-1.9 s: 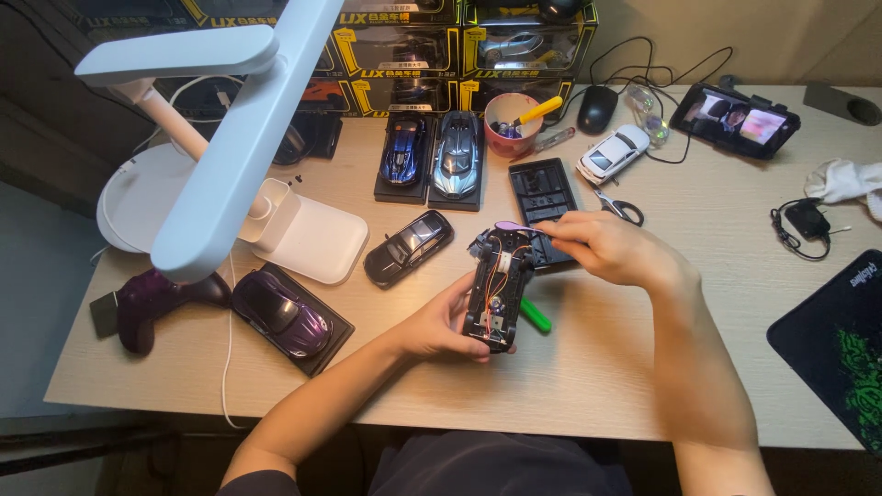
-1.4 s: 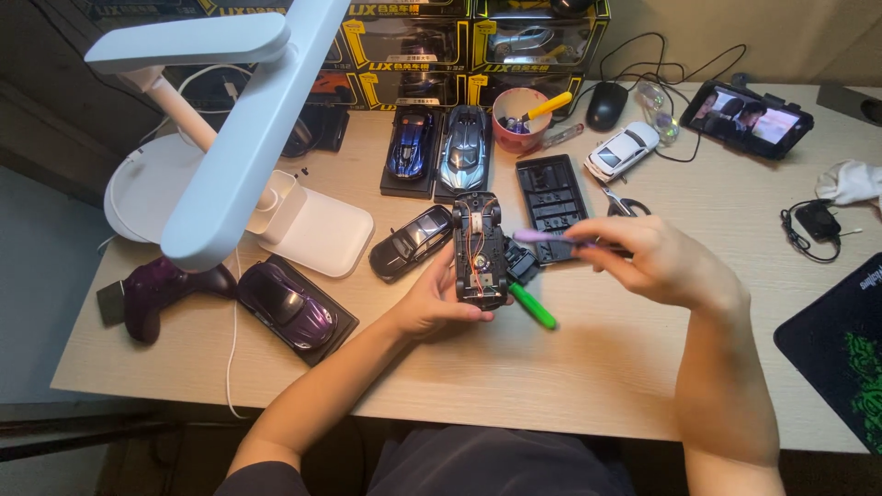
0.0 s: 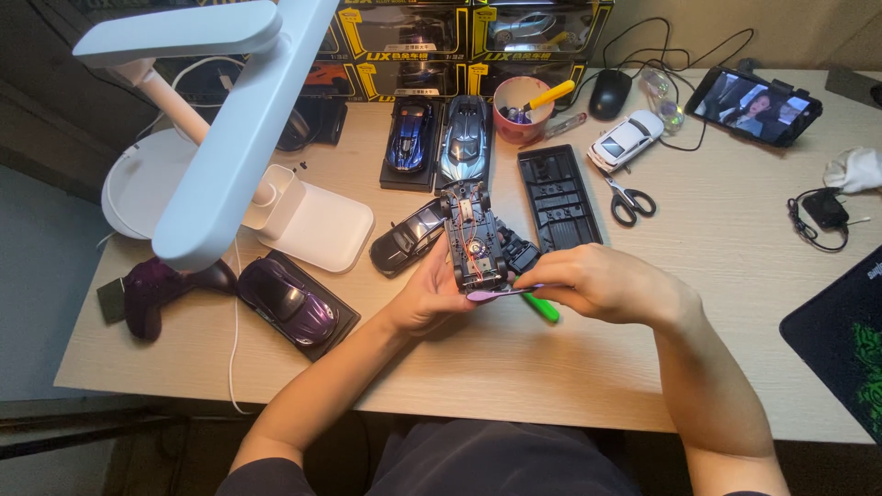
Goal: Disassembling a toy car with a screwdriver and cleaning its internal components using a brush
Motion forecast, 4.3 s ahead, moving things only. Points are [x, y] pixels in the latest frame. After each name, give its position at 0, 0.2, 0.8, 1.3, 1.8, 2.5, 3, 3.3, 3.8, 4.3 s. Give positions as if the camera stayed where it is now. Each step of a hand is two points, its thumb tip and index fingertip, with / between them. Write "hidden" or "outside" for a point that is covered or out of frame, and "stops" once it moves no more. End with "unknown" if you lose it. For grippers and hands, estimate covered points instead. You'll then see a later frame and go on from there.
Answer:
black toy car chassis with wires: [473, 240] [467, 242] [466, 253] [463, 269] [460, 273] [474, 280] [477, 270] [476, 282] [490, 282] [484, 307]
purple and black toothbrush: [528, 289] [543, 285] [639, 246] [533, 247] [520, 255] [557, 236] [573, 240] [588, 245] [588, 251] [557, 277]
black toy car interior piece: [517, 251] [517, 251] [517, 251] [513, 249] [518, 250] [543, 228] [550, 231] [557, 229] [555, 234] [515, 258]
left hand: [479, 315]/[476, 222] [476, 313]/[473, 222] [466, 269]/[469, 234] [482, 286]/[443, 240] [485, 291]/[440, 241] [492, 302]/[449, 243] [489, 297]/[464, 235] [497, 303]/[455, 247] [508, 304]/[453, 239] [480, 265]/[492, 238]
right hand: [532, 292]/[520, 292] [547, 292]/[539, 292] [648, 266]/[623, 232] [537, 273]/[528, 251] [527, 259]/[528, 257] [558, 234]/[549, 233] [572, 232]/[562, 233] [579, 227]/[569, 233] [576, 233]/[566, 236] [536, 262]/[524, 262]

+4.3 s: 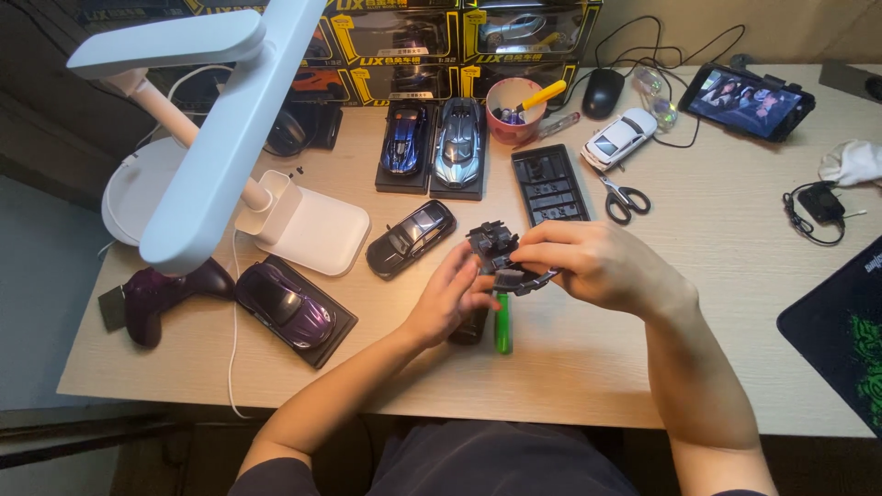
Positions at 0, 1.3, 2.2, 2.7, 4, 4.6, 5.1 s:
purple and black toothbrush: [549, 276] [565, 242] [575, 219] [571, 231] [559, 236] [535, 256] [536, 242]
black toy car interior piece: [503, 256] [477, 211] [478, 208] [480, 206] [493, 219] [475, 219] [485, 238]
left hand: [474, 265]/[486, 238] [491, 217]/[470, 176] [503, 232]/[493, 175] [511, 237]/[502, 177] [521, 249]/[502, 193] [507, 231]/[469, 196] [520, 242]/[479, 215]
right hand: [527, 260]/[516, 261] [547, 244]/[530, 233] [560, 226]/[540, 191] [564, 234]/[532, 210] [564, 252]/[539, 216] [529, 259]/[513, 251] [533, 253]/[511, 232]

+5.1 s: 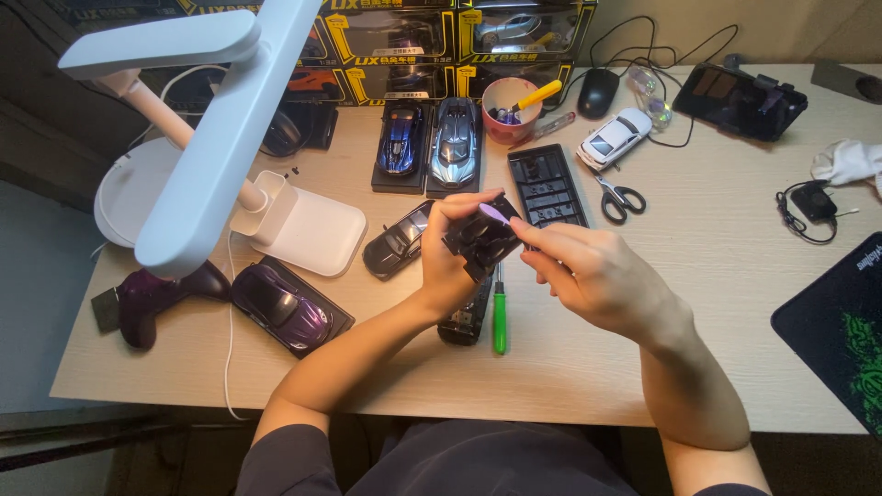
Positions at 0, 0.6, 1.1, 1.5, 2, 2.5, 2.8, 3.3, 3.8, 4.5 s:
purple and black toothbrush: [533, 241] [541, 245] [543, 236] [555, 243] [512, 262] [527, 259] [530, 271] [533, 260] [537, 271] [563, 233]
black toy car interior piece: [482, 237] [476, 227] [483, 236] [469, 219] [476, 227] [487, 238] [487, 235] [489, 234] [491, 236] [479, 183]
left hand: [518, 241]/[476, 214] [508, 232]/[468, 205] [518, 239]/[479, 210] [499, 224]/[465, 196] [508, 237]/[475, 209] [520, 242]/[493, 217] [519, 239]/[494, 216] [522, 238]/[495, 212] [522, 249]/[497, 215] [514, 216]/[479, 143]
right hand: [530, 252]/[508, 231] [538, 258]/[517, 235] [540, 245]/[520, 234] [558, 265]/[540, 229] [510, 275]/[496, 264] [526, 271]/[512, 260] [533, 280]/[519, 277] [533, 270]/[520, 262] [534, 278]/[514, 267] [559, 246]/[543, 216]

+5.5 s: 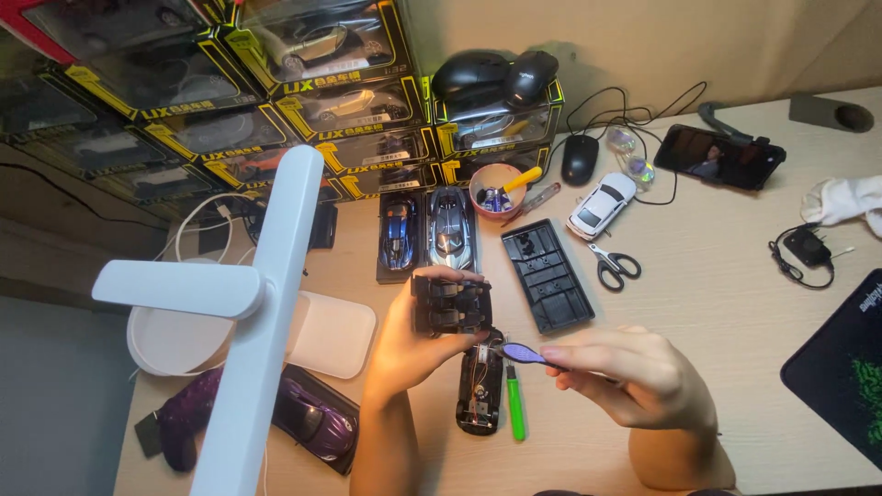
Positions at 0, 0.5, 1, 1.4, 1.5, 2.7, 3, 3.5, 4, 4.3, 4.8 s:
purple and black toothbrush: [568, 365] [592, 395] [585, 403] [590, 384] [589, 381] [573, 361] [589, 341] [565, 327] [542, 334] [529, 347] [537, 337]
black toy car interior piece: [451, 306] [467, 322] [480, 344] [478, 333] [481, 333] [506, 359] [486, 330] [477, 303] [470, 313] [478, 313] [478, 315]
left hand: [486, 335]/[463, 285] [494, 367]/[476, 276] [508, 395]/[485, 279] [512, 384]/[473, 272] [517, 377]/[468, 271] [498, 388]/[524, 316] [478, 346]/[491, 309] [489, 335]/[485, 286] [467, 348]/[483, 295] [483, 370]/[484, 298] [485, 386]/[487, 303]
right hand: [565, 381]/[549, 354] [593, 407]/[580, 381] [585, 412]/[573, 391] [593, 391]/[570, 380] [594, 390]/[576, 374] [585, 373]/[563, 360] [600, 355]/[579, 338] [570, 328]/[551, 327] [553, 342]/[529, 332] [540, 354]/[517, 349] [547, 339]/[531, 342]

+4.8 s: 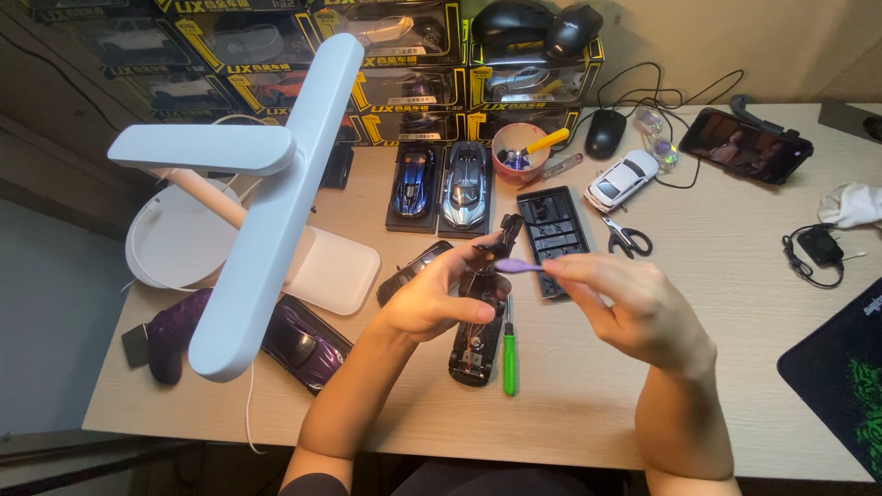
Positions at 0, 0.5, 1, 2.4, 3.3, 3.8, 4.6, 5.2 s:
purple and black toothbrush: [557, 270] [580, 242] [549, 275] [533, 263] [538, 279] [552, 256] [603, 246] [576, 252]
black toy car interior piece: [493, 252] [493, 250] [489, 248] [482, 257] [469, 247] [469, 247] [482, 253] [497, 264]
left hand: [490, 322]/[503, 245] [490, 302]/[503, 242] [487, 271]/[498, 238] [461, 241]/[502, 254] [446, 230]/[490, 234] [447, 226]/[497, 231] [492, 279]/[494, 225] [497, 291]/[494, 239]
right hand: [565, 275]/[550, 273] [584, 250]/[566, 243] [555, 277]/[536, 276] [529, 267]/[518, 269] [538, 284]/[529, 287] [550, 268]/[538, 264] [606, 255]/[596, 235] [572, 270]/[563, 243]

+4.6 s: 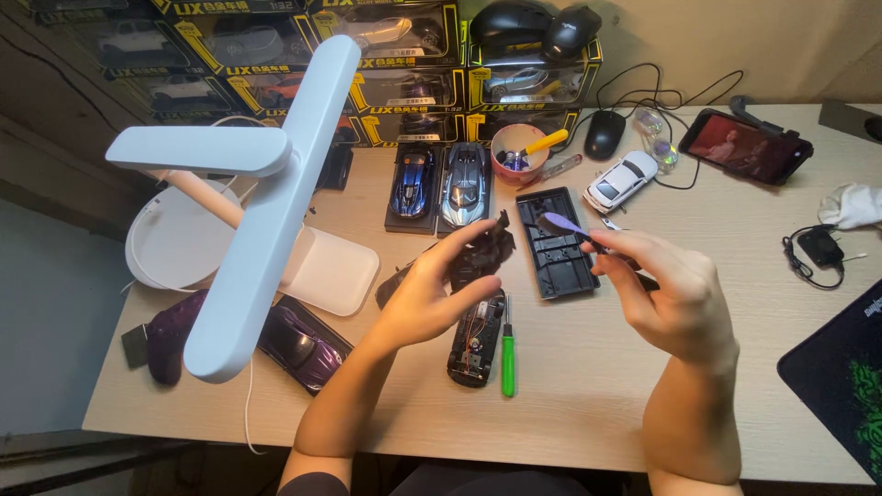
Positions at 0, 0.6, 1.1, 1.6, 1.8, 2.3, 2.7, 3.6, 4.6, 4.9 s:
purple and black toothbrush: [602, 247] [574, 254] [564, 258] [559, 274] [560, 265] [549, 270] [583, 273] [630, 355] stops
black toy car interior piece: [481, 254] [496, 265] [499, 274] [489, 271] [484, 264] [466, 256] [427, 240] [475, 324] [480, 320] [507, 344]
left hand: [491, 280]/[493, 225] [496, 292]/[494, 240] [490, 297]/[503, 248] [471, 289]/[487, 251] [471, 286]/[484, 244] [473, 275]/[464, 234] [434, 262]/[418, 222] [484, 338]/[457, 329] [496, 331]/[466, 299] [506, 376]/[500, 313]
right hand: [605, 256]/[596, 236] [572, 271]/[563, 243] [566, 259]/[553, 261] [569, 273]/[558, 280] [568, 267]/[552, 270] [558, 269]/[546, 277] [592, 289]/[577, 266] [628, 340]/[628, 323] [575, 362]/[568, 344] [520, 374]/[500, 309]

